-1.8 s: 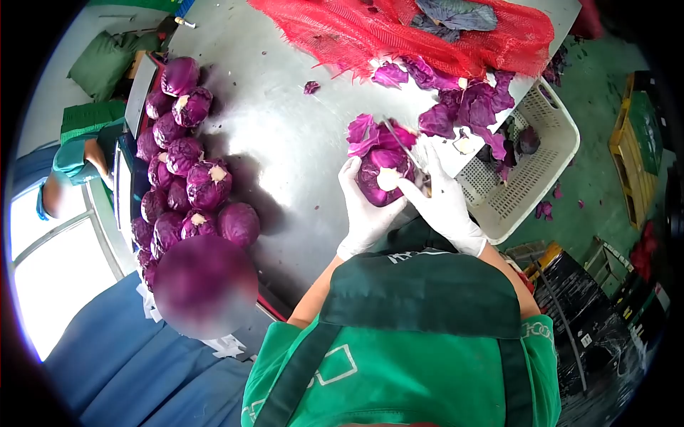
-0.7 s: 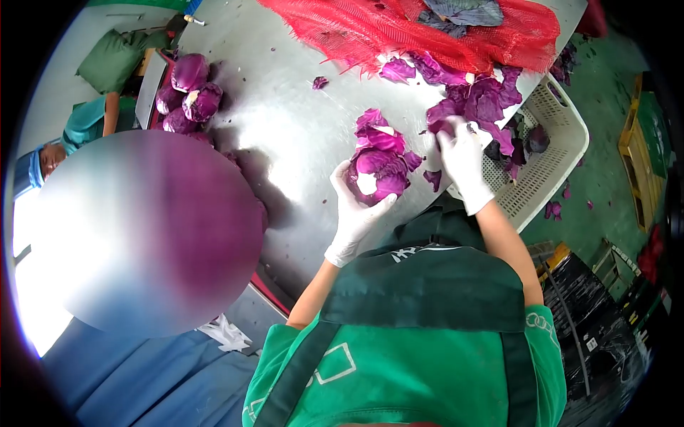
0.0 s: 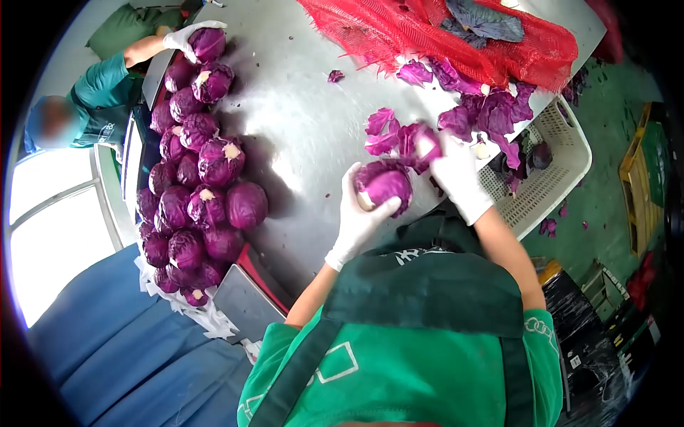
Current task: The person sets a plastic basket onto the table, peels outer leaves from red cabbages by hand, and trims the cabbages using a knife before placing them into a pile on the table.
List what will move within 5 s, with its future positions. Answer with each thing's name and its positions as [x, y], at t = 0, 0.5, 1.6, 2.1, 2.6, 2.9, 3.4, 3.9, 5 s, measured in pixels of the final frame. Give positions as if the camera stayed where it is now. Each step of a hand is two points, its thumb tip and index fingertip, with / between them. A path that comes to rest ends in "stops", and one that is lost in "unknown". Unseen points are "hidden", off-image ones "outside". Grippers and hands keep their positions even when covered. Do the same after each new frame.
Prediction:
trimmed red cabbage: [383, 187] [409, 176] [349, 177] [303, 179] [281, 176] [237, 164] [159, 173] [168, 153] [168, 153]
curved knife with wooden handle: [412, 143] [412, 151] [406, 156] [324, 138] [373, 90] [382, 98] [463, 120] [519, 144] outside
left hand: [397, 198]/[364, 163] [419, 200]/[391, 145] [334, 173]/[371, 162] [259, 183]/[293, 154] [241, 194]/[264, 160] [206, 180]/[214, 154] [172, 145]/[149, 146] [344, 94]/[330, 59] outside
right hand: [434, 152]/[437, 132] [415, 182]/[422, 154] [398, 166]/[393, 142] [309, 169]/[303, 153] [344, 144]/[342, 127] [390, 108]/[386, 95] [382, 113]/[377, 98] [519, 117]/[526, 102] outside

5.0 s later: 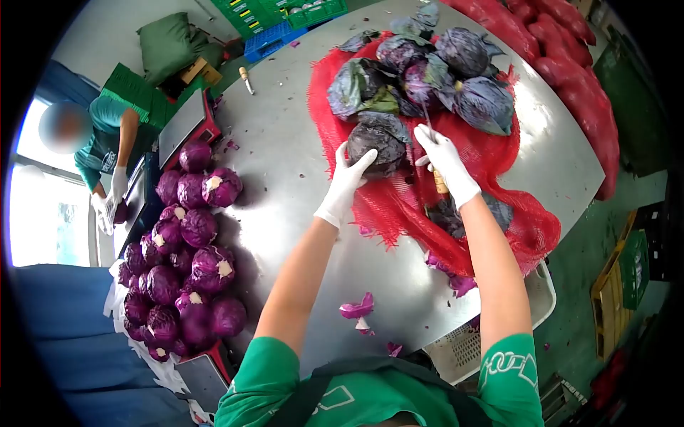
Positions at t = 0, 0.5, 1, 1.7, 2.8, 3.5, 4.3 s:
red cabbage with dark outer leaves: [377, 146] [354, 225] [331, 327] [334, 340] [329, 341] [366, 318] [367, 318]
curved knife with wooden handle: [433, 147] [417, 223] [388, 332] [441, 342] [360, 324] [404, 328] [420, 306]
gray-blue outer cabbage leaf: hidden hidden [350, 322] [421, 273] stops
left hand: [375, 152]/[349, 142] [334, 250]/[320, 204] [334, 350]/[316, 308] [335, 363]/[318, 323] [334, 366]/[312, 324] [374, 349]/[351, 306] [378, 346]/[356, 307]
right hand: [416, 132]/[416, 130] [389, 228]/[394, 220] [377, 319]/[381, 304] [436, 317]/[443, 301] [362, 344]/[360, 320] [404, 336]/[410, 319] [412, 310]/[419, 293]

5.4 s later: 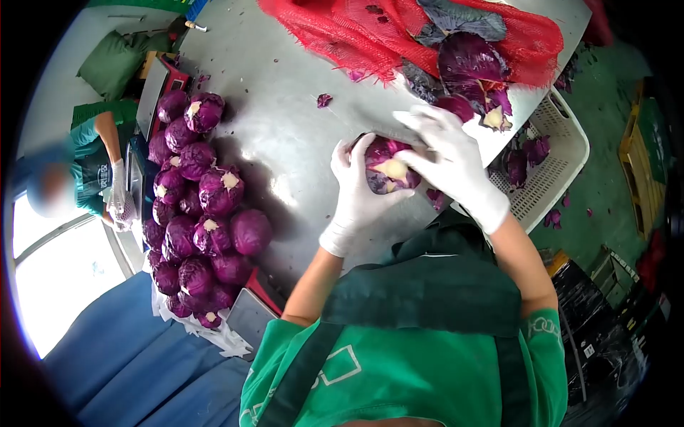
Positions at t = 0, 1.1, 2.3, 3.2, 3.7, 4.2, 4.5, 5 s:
red cabbage with dark outer leaves: [389, 167] [384, 140] [385, 151] [390, 148] [392, 136] [389, 140] [389, 141] [384, 144]
curved knife with wooden handle: hidden [408, 122] [446, 66] [400, 125] [391, 124] [423, 114] [408, 120] [480, 108]
left hand: [405, 193]/[366, 137] [397, 164]/[350, 117] [407, 179]/[363, 126] [403, 176]/[367, 112] [410, 162]/[370, 107] [408, 168]/[357, 120] [408, 172]/[361, 117] [399, 171]/[355, 121]
right hand: [413, 144]/[418, 110] [417, 140]/[412, 113] [439, 88]/[451, 71] [416, 147]/[414, 117] [412, 139]/[413, 106] [424, 129]/[440, 97] [406, 152]/[414, 119] [461, 122]/[467, 108]

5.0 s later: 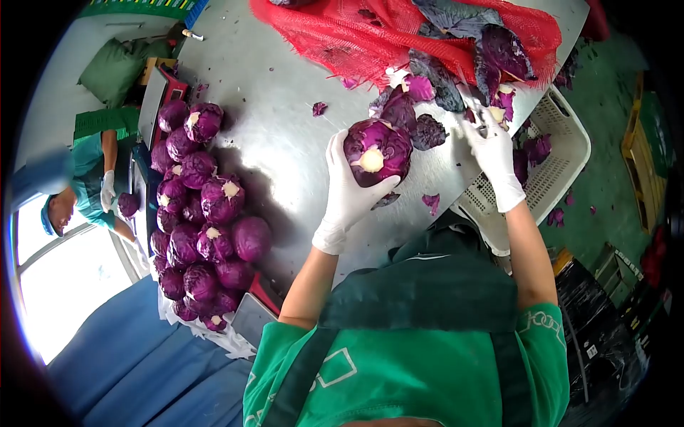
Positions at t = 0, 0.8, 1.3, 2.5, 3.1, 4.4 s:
red cabbage with dark outer leaves: [377, 153] [355, 165] [356, 166] [343, 157] [354, 158] [381, 159]
curved knife with wooden handle: [476, 112] [430, 112] [368, 133] [409, 118] [374, 136] [393, 157]
left hand: [393, 180]/[348, 131] [372, 192]/[325, 153] [371, 192]/[326, 149] [346, 163]/[314, 139] [372, 183]/[336, 134] [403, 188]/[363, 131]
right hand: [456, 127]/[462, 113] [408, 121]/[415, 111] [379, 162]/[379, 137] [405, 136]/[409, 124] [376, 165]/[383, 136] [409, 176]/[408, 139]

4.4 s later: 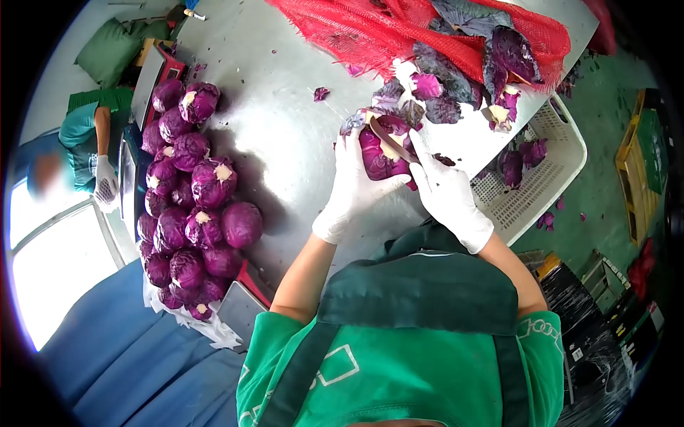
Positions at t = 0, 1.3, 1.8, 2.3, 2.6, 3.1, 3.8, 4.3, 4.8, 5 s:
red cabbage with dark outer leaves: [385, 147] [385, 149] [399, 155] [373, 171] [371, 173] [357, 182] [363, 188] [365, 194] [342, 170] [346, 167]
curved knife with wooden handle: [398, 146] [386, 123] [417, 113] [408, 121] [392, 151] [368, 146] [390, 135] [369, 117] [385, 163] [365, 138]
left hand: [405, 179]/[369, 118] [407, 171]/[365, 118] [414, 183]/[375, 133] [396, 201]/[341, 153] [392, 206]/[344, 156] [376, 199]/[328, 165] [383, 211]/[343, 159] [379, 216]/[346, 161] [344, 194]/[308, 166] [368, 195]/[316, 149]
right hand: [412, 166]/[414, 129] [405, 146]/[404, 119] [423, 128]/[422, 106] [392, 149]/[414, 100] [401, 174]/[404, 152] [368, 169]/[377, 150] [400, 147]/[408, 135] [387, 125]/[394, 122] [366, 174]/[368, 147] [373, 163]/[373, 137]

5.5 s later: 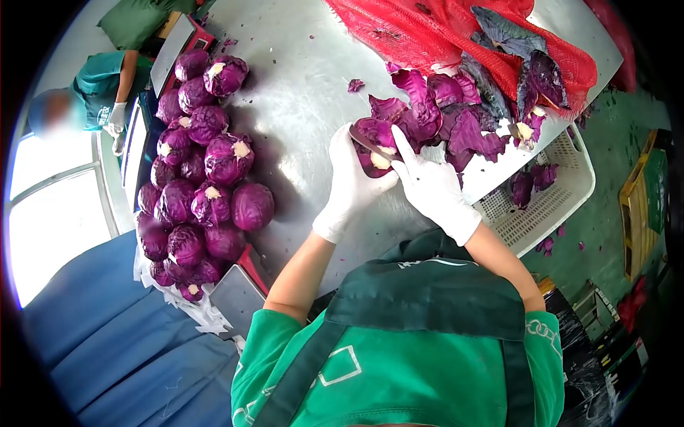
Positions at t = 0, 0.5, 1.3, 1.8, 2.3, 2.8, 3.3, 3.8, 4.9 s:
red cabbage with dark outer leaves: [376, 147] [386, 161] [382, 170] [390, 153] [398, 151] [391, 156] [392, 162] [382, 173] [423, 179]
curved knife with wooden handle: [379, 151] [417, 95] [398, 142] [412, 136] [394, 138] [424, 140] [435, 125] [443, 158] hidden
left hand: [398, 173]/[358, 128] [397, 193]/[358, 136] [392, 198]/[363, 145] [393, 167]/[373, 122] [402, 169]/[389, 117] [394, 175]/[375, 118] [392, 184]/[381, 130] [391, 206]/[348, 160] [426, 209]/[420, 163]
right hand: [394, 165]/[396, 126] [417, 103]/[421, 95] [401, 166]/[406, 120] [430, 142]/[433, 134] [408, 145]/[413, 127] [408, 159]/[424, 125] [429, 144]/[436, 134] [428, 162]/[437, 147] [445, 218]/[450, 195]

